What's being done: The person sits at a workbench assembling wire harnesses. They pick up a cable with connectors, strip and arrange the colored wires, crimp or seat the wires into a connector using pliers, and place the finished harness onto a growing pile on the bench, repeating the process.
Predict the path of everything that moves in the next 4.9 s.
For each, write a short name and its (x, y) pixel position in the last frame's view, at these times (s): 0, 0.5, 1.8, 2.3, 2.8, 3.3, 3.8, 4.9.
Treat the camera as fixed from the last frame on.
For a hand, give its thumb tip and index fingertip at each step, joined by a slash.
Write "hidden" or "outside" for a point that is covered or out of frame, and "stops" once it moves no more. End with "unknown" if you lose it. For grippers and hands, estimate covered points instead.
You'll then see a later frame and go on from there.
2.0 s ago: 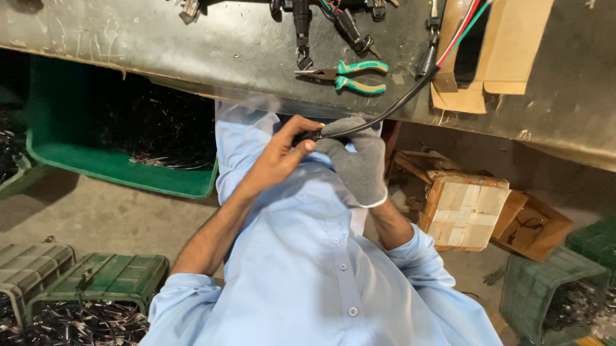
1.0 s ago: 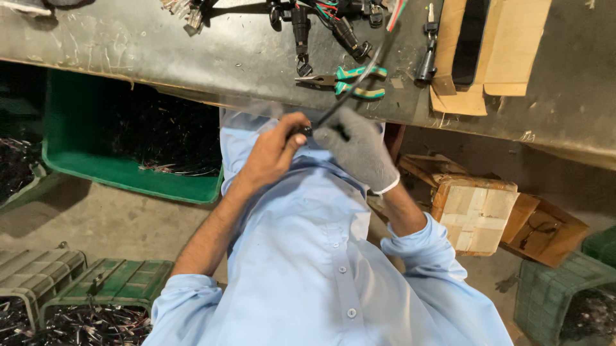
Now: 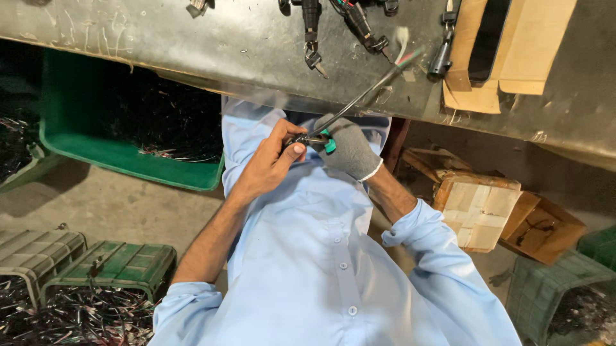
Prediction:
green-handled pliers: (326, 142) (324, 152) (319, 143) (322, 146) (321, 131) (353, 73) stops
black ignition switch harness: (342, 111) (336, 91) (336, 98) (337, 95) (234, 134) hidden hidden hidden
black ignition switch harness: hidden hidden hidden hidden hidden hidden outside (319, 131)
left hand: (302, 144)/(301, 135) (305, 139)/(292, 119) (298, 138)/(293, 119) (304, 140)/(292, 115) (252, 130)/(231, 116) (224, 51)/(214, 36) outside (276, 100)/(261, 94)
right hand: (319, 145)/(315, 134) (313, 158)/(322, 148) (305, 146)/(316, 136) (310, 153)/(322, 145) (308, 142)/(315, 124) (330, 89)/(352, 54) (371, 66)/(403, 30) (329, 138)/(328, 127)

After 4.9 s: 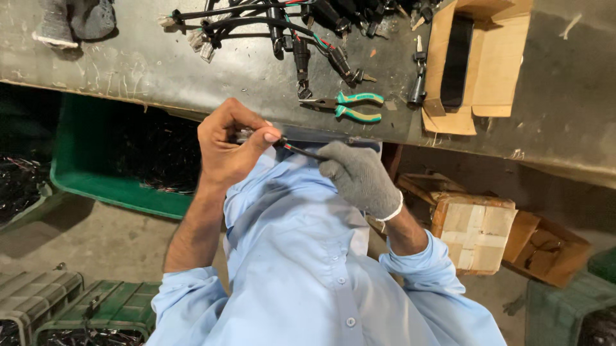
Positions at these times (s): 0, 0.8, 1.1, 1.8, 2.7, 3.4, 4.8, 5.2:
green-handled pliers: (342, 107) (342, 107) (342, 107) (342, 107) (342, 107) (347, 162) (317, 173) (310, 163)
black ignition switch harness: (313, 156) (367, 132) (374, 133) (384, 148) (357, 131) (333, 118) (326, 121) (325, 117)
left hand: (274, 130)/(260, 126) (310, 168)/(306, 146) (312, 168)/(308, 153) (314, 172)/(317, 156) (320, 169)/(319, 151) (303, 163)/(294, 144) (299, 161)/(288, 142) (295, 156)/(286, 136)
right hand: (323, 162)/(321, 152) (341, 141)/(332, 143) (336, 147)/(327, 150) (321, 168)/(327, 153) (324, 157)/(328, 156) (326, 158)/(335, 152) (304, 175)/(317, 171) (300, 169)/(312, 161)

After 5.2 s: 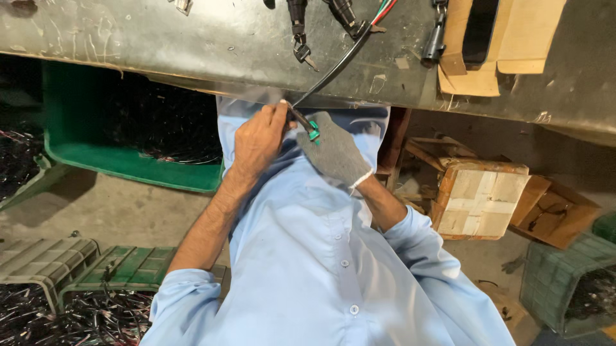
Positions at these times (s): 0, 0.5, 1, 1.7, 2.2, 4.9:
green-handled pliers: (312, 131) (322, 135) (313, 132) (345, 66) stops
black ignition switch harness: (327, 77) (345, 90) (332, 76) hidden hidden hidden
black ignition switch harness: hidden hidden hidden hidden (311, 53) (393, 136)
left hand: (295, 124)/(284, 101) (295, 123)/(297, 119) (299, 119)/(285, 106) (215, 29)/(208, 4) (275, 24)/(299, 18) unknown
right hand: (301, 137)/(314, 128) (305, 139)/(312, 123) (295, 136)/(305, 124) (322, 77)/(343, 44) (338, 87)/(347, 54) (374, 152)/(355, 149)

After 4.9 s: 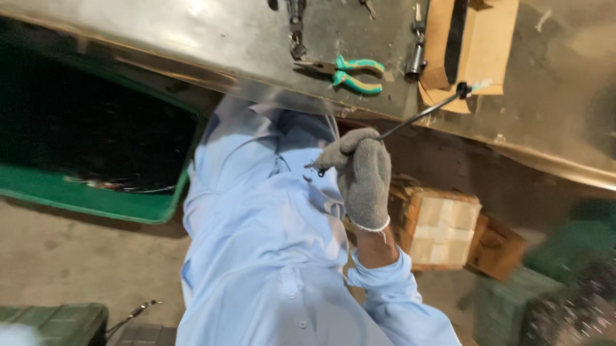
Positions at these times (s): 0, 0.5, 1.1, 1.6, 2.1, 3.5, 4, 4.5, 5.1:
black ignition switch harness: (390, 132) (378, 114) (384, 70) (374, 84) (342, 122) (342, 97) (345, 122) (347, 125) (322, 97)
right hand: (372, 146)/(349, 147) (356, 134)/(334, 141) (399, 78)/(364, 96) (381, 86)/(346, 105) (332, 136)/(311, 139) (317, 124)/(307, 123) (292, 150)/(297, 132) (292, 160)/(304, 142) (305, 137)/(315, 104)

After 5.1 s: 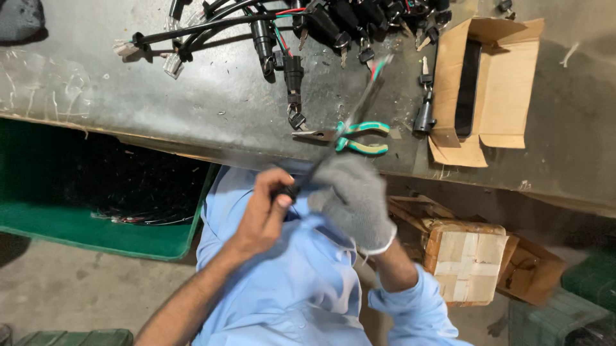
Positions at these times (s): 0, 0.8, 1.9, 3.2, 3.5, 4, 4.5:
green-handled pliers: (344, 136) (328, 199) (309, 211) (312, 202) (304, 202) (347, 129) (348, 128)
black ignition switch harness: (327, 152) (339, 164) (322, 151) (341, 167) (337, 159) hidden hidden
left hand: (289, 195)/(286, 178) (293, 220)/(282, 194) (287, 206)/(273, 185) (289, 202)/(286, 185) (294, 198)/(282, 177) (177, 184)/(133, 172) outside
right hand: (308, 204)/(319, 169) (308, 194)/(303, 192) (298, 220)/(310, 208) (295, 205)/(299, 191) (287, 209)/(295, 195) (321, 145)/(341, 111) (323, 136)/(345, 109)

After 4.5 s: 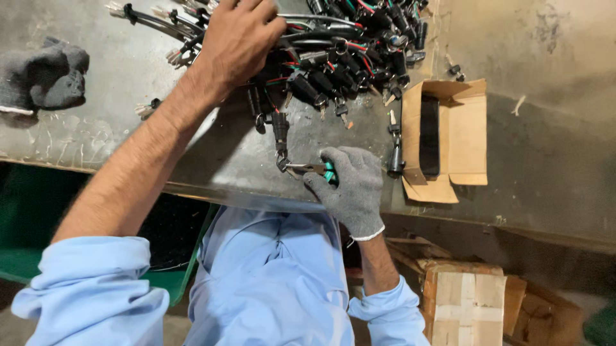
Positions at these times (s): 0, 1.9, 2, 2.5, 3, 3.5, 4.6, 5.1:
green-handled pliers: (329, 172) (319, 185) (314, 194) (309, 183) (314, 180) stops
bunch of black wire harnesses: (284, 38) hidden (283, 44) (270, 101) (262, 109) stops
black ignition switch harness: hidden hidden hidden hidden (292, 186) (288, 246) (338, 210) (351, 226)
right hand: (308, 179)/(325, 156) (300, 194)/(316, 168) (296, 203)/(310, 176) (293, 191)/(307, 164) (324, 212)/(346, 193) (294, 254)/(289, 241) (305, 230)/(301, 223) (296, 240)/(294, 227)

